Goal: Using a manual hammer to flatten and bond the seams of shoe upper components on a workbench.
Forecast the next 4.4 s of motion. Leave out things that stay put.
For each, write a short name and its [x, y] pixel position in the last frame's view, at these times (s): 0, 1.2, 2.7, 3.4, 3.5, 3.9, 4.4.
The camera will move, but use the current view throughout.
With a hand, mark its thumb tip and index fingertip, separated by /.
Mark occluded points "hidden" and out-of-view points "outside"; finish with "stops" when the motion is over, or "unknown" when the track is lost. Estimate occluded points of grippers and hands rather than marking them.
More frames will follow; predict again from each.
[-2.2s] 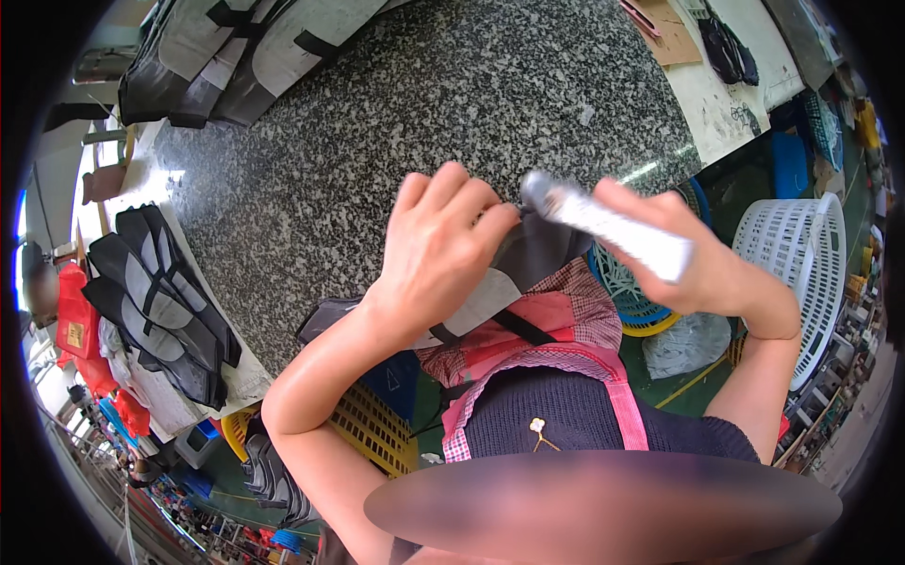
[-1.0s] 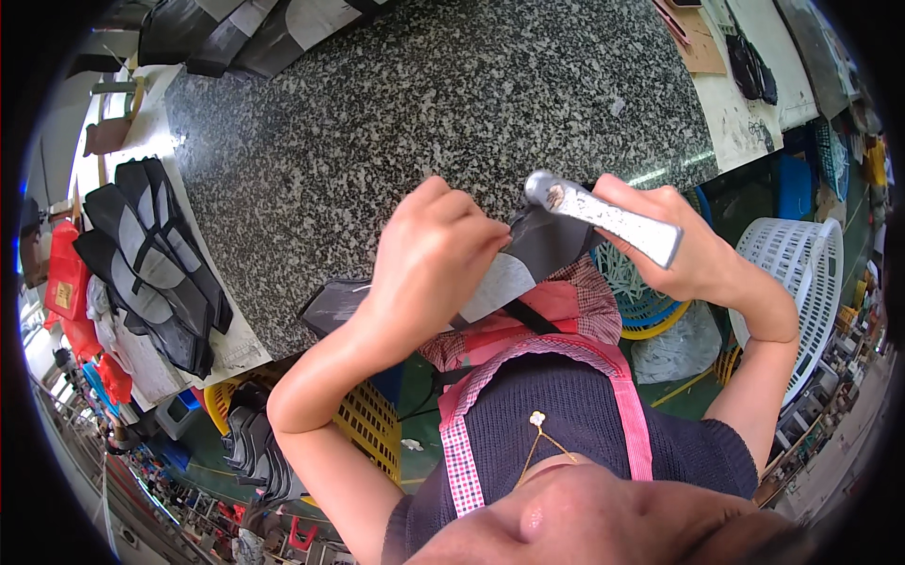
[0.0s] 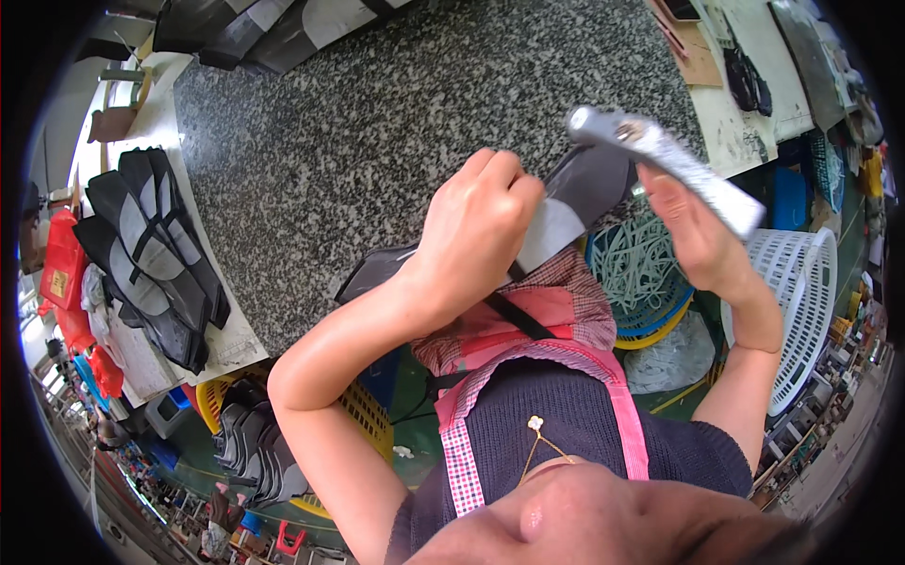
metal hammer with wooden handle: [662, 161] [644, 179] [532, 276] [623, 205] [583, 232] [579, 216] [579, 232]
black and gray shoe upper: [506, 251] [521, 250] [499, 267] [576, 192] [575, 190] [569, 198] [555, 200]
left hand: [527, 204]/[532, 193] [498, 235]/[512, 216] [443, 291]/[449, 266] [506, 239]/[506, 222] [505, 239]/[505, 224] [487, 253]/[485, 234] [478, 261]/[471, 244]
right hand: [640, 186]/[624, 158] [627, 215]/[610, 176] [547, 286]/[529, 249] [614, 243]/[597, 211] [610, 245]/[589, 211] [588, 247]/[576, 216] [584, 264]/[557, 229]

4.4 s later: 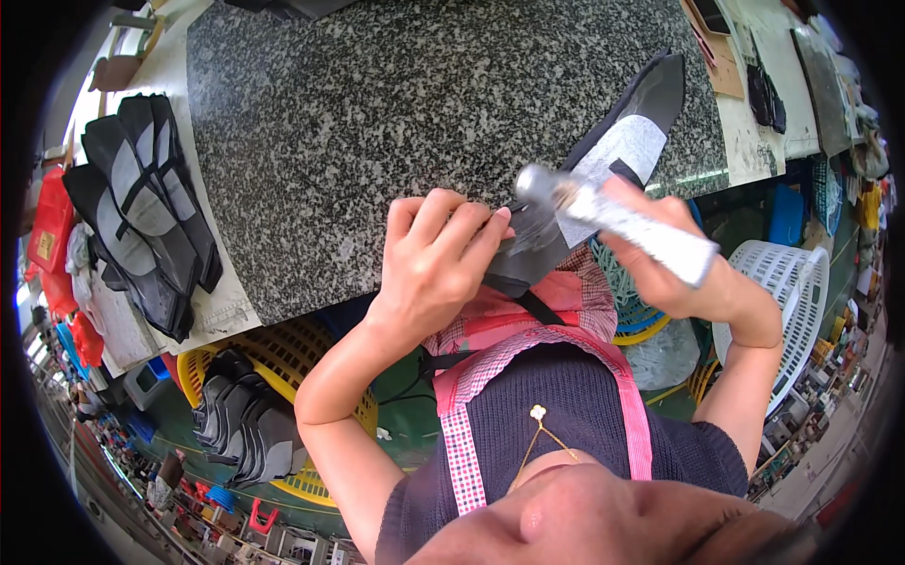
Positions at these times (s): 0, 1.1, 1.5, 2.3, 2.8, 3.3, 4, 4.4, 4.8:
metal hammer with wooden handle: [611, 218] [571, 222] [621, 160] outside hidden hidden outside outside [713, 190]
black and gray shoe upper: [597, 181] [600, 174] [580, 195] [139, 214] stops
black and gray shoe upper: hidden hidden hidden hidden outside outside [144, 148] [283, 259] [510, 233]
black and gray shoe upper: hidden hidden hidden hidden hidden [399, 15] [376, 49] outside outside
left hand: [501, 237]/[498, 219] [526, 274]/[536, 237] [523, 253]/[544, 216] outside outside outside [166, 197]/[141, 189] [274, 238]/[268, 194] [564, 221]/[589, 187]
right hand: [612, 250]/[590, 212] [574, 257]/[572, 219] [622, 201]/[598, 178] outside unknown

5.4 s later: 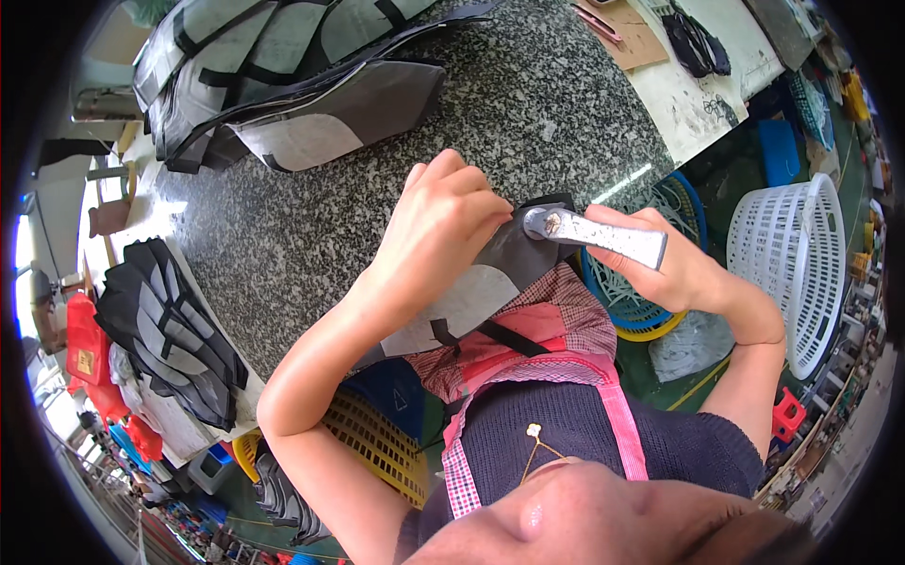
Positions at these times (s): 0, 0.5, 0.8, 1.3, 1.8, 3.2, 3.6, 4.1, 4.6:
metal hammer with wooden handle: [591, 234] [599, 216] [602, 210] [593, 203] [566, 245] [578, 193] [567, 227] [565, 214] [540, 280]
black and gray shoe upper: [445, 308] [448, 311] [449, 313] [453, 307] [448, 313] [498, 275] [501, 269] [495, 281] [500, 288]
left hand: [496, 225]/[502, 205] [492, 240]/[492, 220] [490, 248]/[496, 234] [484, 269]/[495, 239] [479, 271]/[494, 248] [491, 241]/[488, 222] [472, 272]/[492, 241] [466, 291]/[470, 265] [460, 310]/[458, 291]
right hand: [591, 258]/[578, 230] [603, 239]/[587, 216] [597, 234]/[572, 188] [584, 234]/[574, 210] [573, 257]/[563, 234] [574, 214]/[571, 197] [588, 233]/[578, 209] [564, 244]/[558, 214] [547, 292]/[531, 275]

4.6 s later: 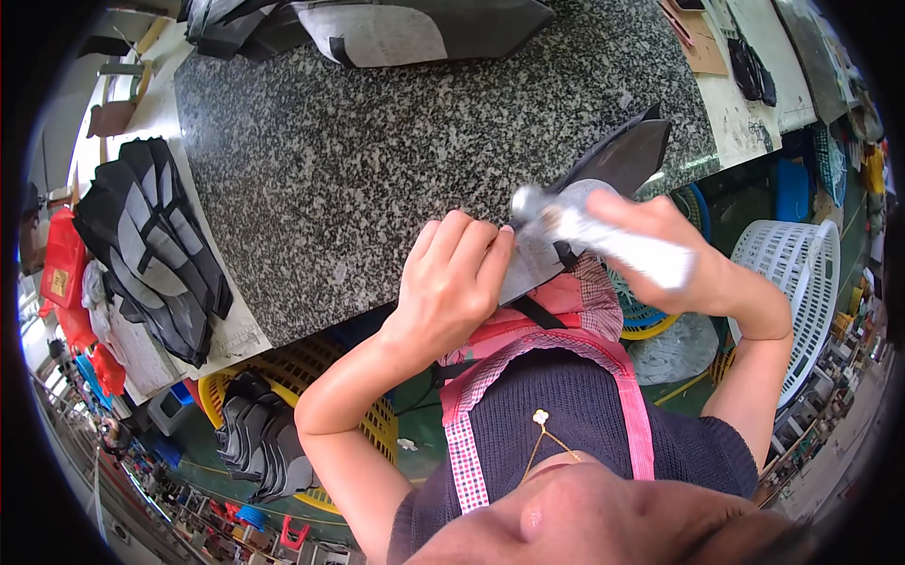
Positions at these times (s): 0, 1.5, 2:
metal hammer with wooden handle: [600, 236] [588, 248] [591, 209]
black and gray shoe upper: [549, 240] [594, 179] [587, 183]
right hand: [603, 249]/[592, 229] [606, 244]/[605, 223] [593, 239]/[586, 210]

